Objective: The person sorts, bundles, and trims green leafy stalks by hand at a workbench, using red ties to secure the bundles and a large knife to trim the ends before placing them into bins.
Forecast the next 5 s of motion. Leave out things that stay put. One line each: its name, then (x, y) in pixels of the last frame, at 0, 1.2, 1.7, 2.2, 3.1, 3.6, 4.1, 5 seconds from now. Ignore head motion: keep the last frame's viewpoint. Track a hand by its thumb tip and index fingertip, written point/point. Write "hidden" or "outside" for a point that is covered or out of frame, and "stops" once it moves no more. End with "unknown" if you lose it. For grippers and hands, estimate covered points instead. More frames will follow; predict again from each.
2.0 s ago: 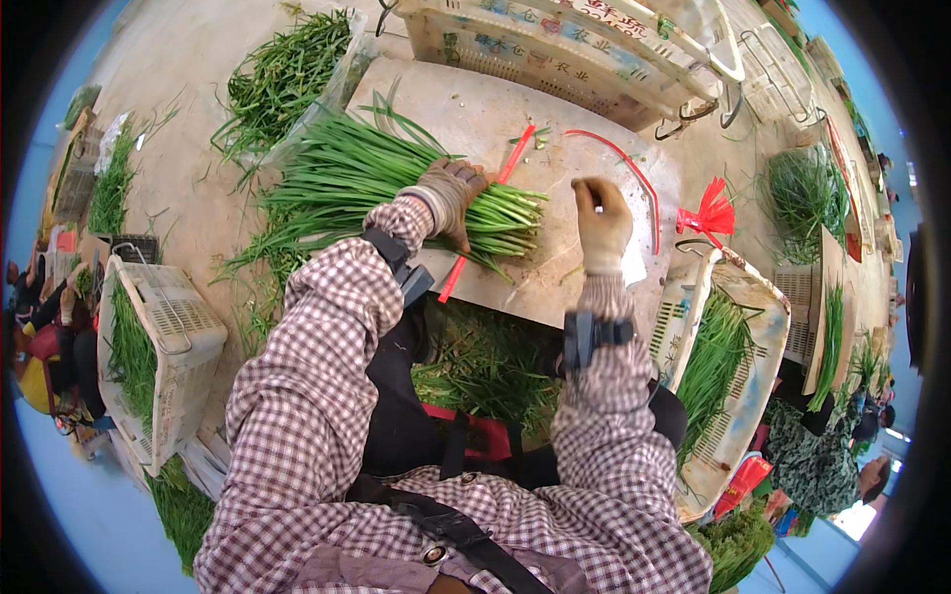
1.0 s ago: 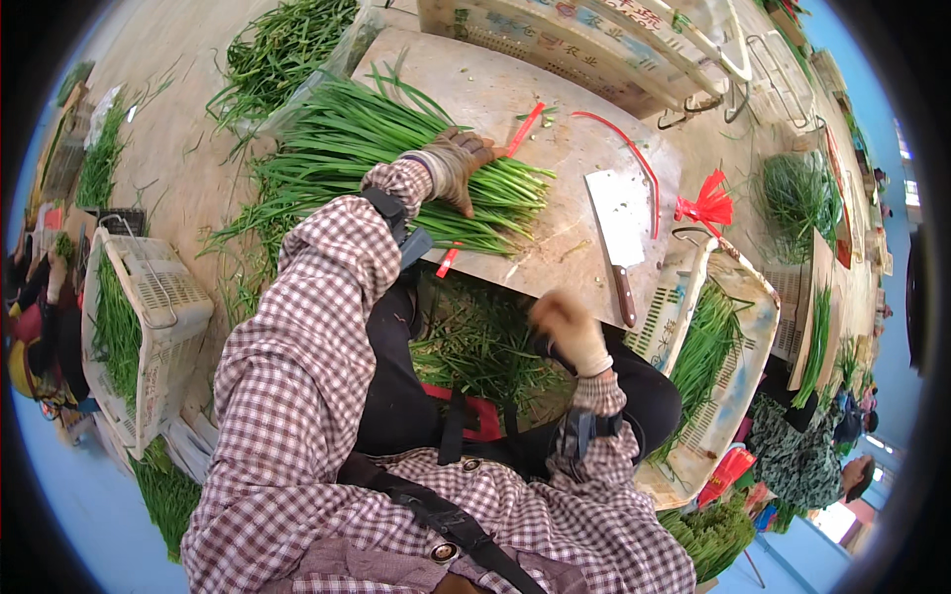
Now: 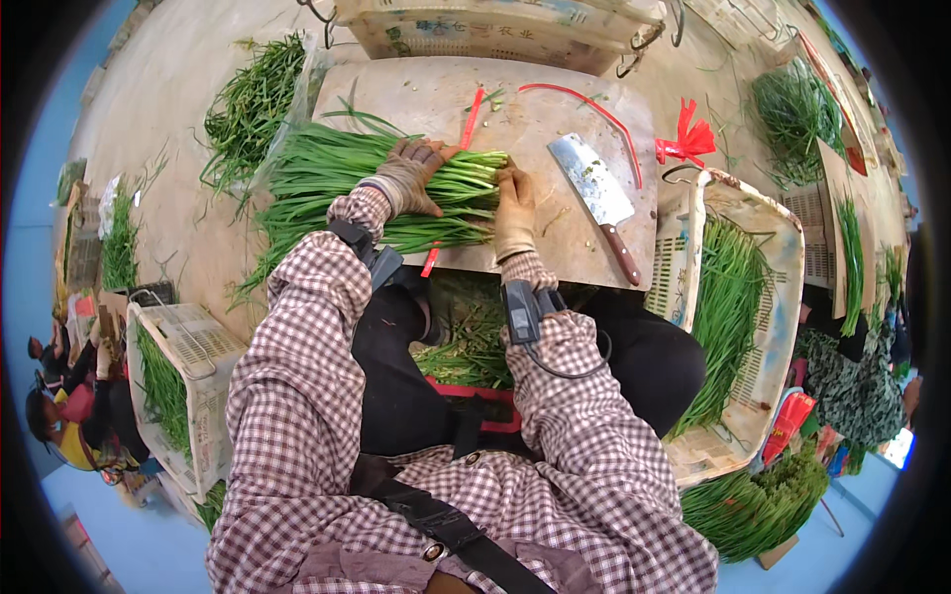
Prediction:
bunch of green leafy stalks: hidden hidden hidden hidden hidden (650, 363) (689, 367) (681, 356)
left hand: (437, 211)/(456, 147) (428, 226)/(450, 155) (433, 226)/(454, 156) (422, 233)/(447, 149) (502, 249)/(515, 203) (509, 269)/(527, 221) (714, 411)/(712, 377) (686, 389)/(655, 388)
right hand: (505, 177)/(501, 175) (546, 216)/(546, 213) (478, 238)/(488, 234) (517, 336)/(521, 333) (638, 418)/(670, 411) (639, 414)/(677, 406) (697, 421)/(713, 408) (662, 392)/(659, 392)

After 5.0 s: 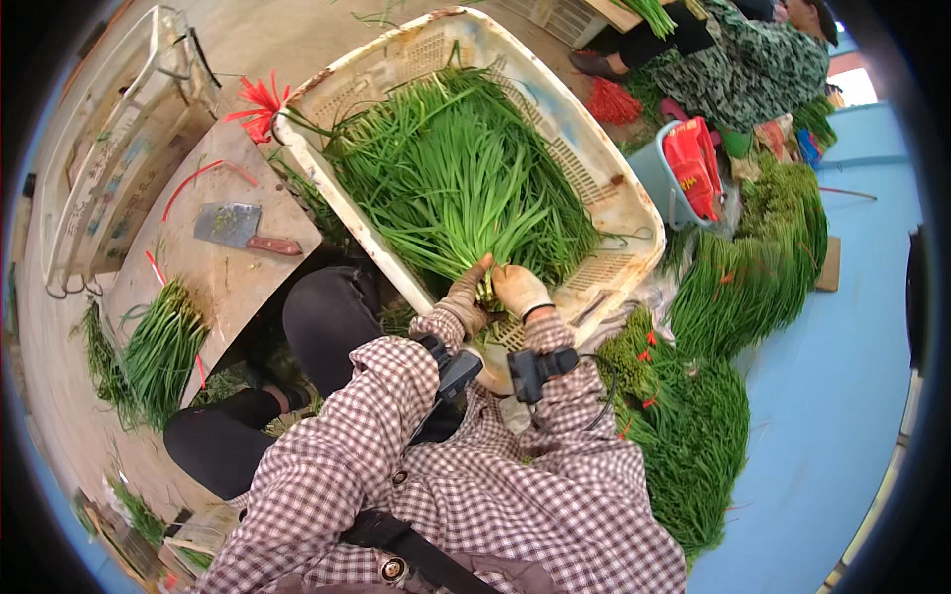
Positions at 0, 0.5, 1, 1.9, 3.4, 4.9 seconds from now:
bunch of green leafy stalks: (475, 230) (485, 266) (474, 243) (592, 170) (249, 296) (113, 309)
left hand: (494, 257)/(490, 277) (514, 320)/(513, 329) (487, 324)/(502, 312) (139, 197)/(177, 162) (308, 364)/(287, 332) (113, 300)/(117, 293)
right hand: (492, 276)/(500, 276) (516, 341)/(514, 317) (509, 289)/(488, 289) (593, 232)/(599, 211) (276, 286)/(257, 298) (232, 341)/(203, 290)

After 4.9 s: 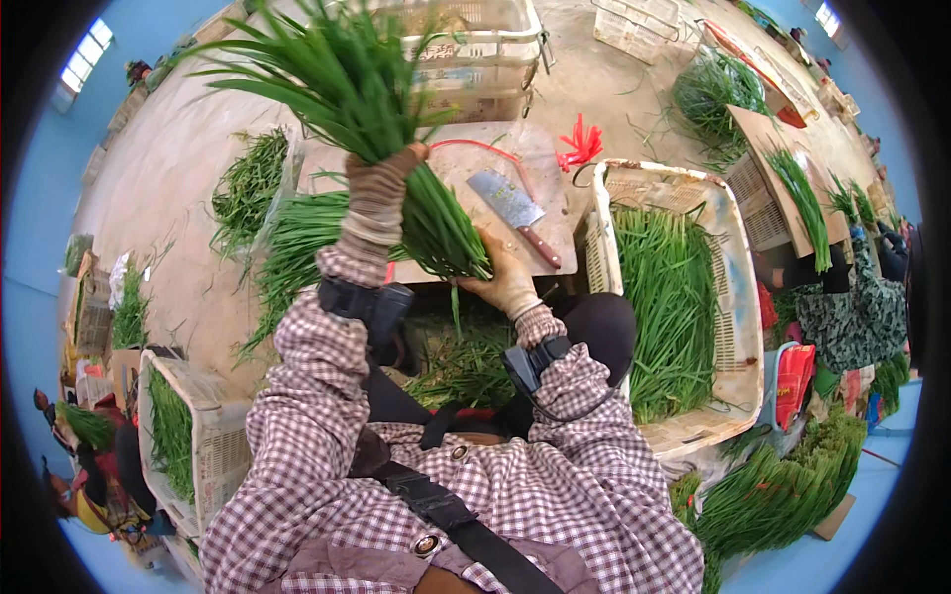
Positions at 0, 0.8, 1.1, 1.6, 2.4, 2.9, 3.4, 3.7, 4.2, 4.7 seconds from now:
bunch of green leafy stalks: (389, 156) (256, 257) (269, 287) (250, 323) (235, 331) (225, 367) (237, 356) (223, 376) (234, 358) (297, 346)
left hand: (408, 150)/(406, 151) (186, 219)/(201, 216) (202, 272)/(200, 250) (192, 313)/(180, 287) (141, 338)/(129, 322) (141, 367)/(130, 351) (137, 365)/(127, 351) (121, 374)/(113, 362) (133, 346)/(128, 326) (240, 373)/(246, 364)
right hand: (458, 278)/(475, 224) (435, 326)/(441, 268) (446, 316)/(436, 327) (336, 342)/(348, 283) (482, 333)/(479, 335) (295, 338)/(281, 314) (410, 288)/(404, 287) (440, 342)/(435, 312) (469, 317)/(471, 332) (405, 336)/(411, 321)

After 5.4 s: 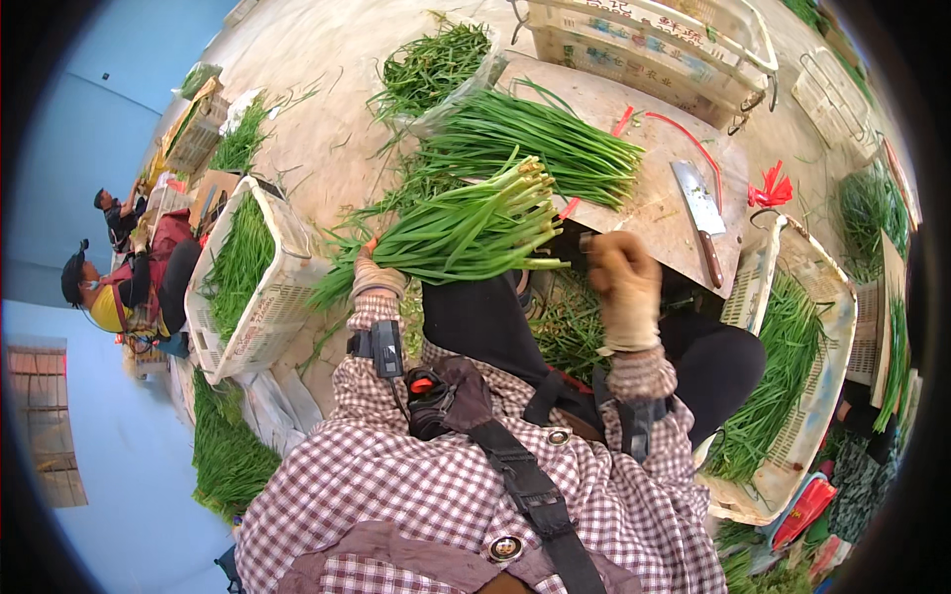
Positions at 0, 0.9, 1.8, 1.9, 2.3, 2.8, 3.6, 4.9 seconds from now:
bunch of green leafy stalks: (443, 238) (438, 241) (439, 259) (440, 263) (434, 276) (433, 272) (432, 257) (425, 248)
left hand: (369, 236)/(382, 229) (360, 241)/(376, 235) (369, 240)/(384, 235) (372, 242)/(383, 239) (359, 250)/(370, 246) (352, 238)/(352, 223) (352, 220)/(361, 220) (335, 211)/(339, 211)
right hand: (596, 249)/(596, 247) (610, 305)/(617, 287) (496, 272)/(498, 253) (516, 277)/(517, 264) (553, 269)/(544, 256) (518, 306)/(503, 267) (583, 300)/(569, 273) (630, 260)/(649, 228)

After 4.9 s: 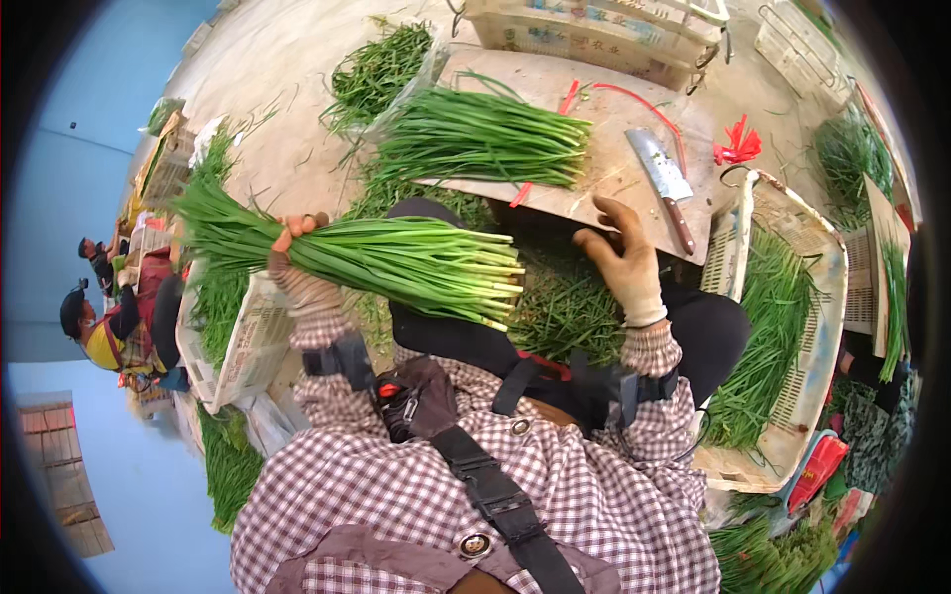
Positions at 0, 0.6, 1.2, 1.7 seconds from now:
bunch of green leafy stalks: (371, 255) (465, 130) (477, 145) (473, 131)
left hand: (280, 234)/(285, 234) (378, 89)/(400, 89) (408, 120)/(422, 119) (406, 125)/(418, 123)
right hand: (582, 238)/(599, 202) (631, 228)/(656, 206) (519, 193)/(521, 152) (513, 141)/(495, 119)

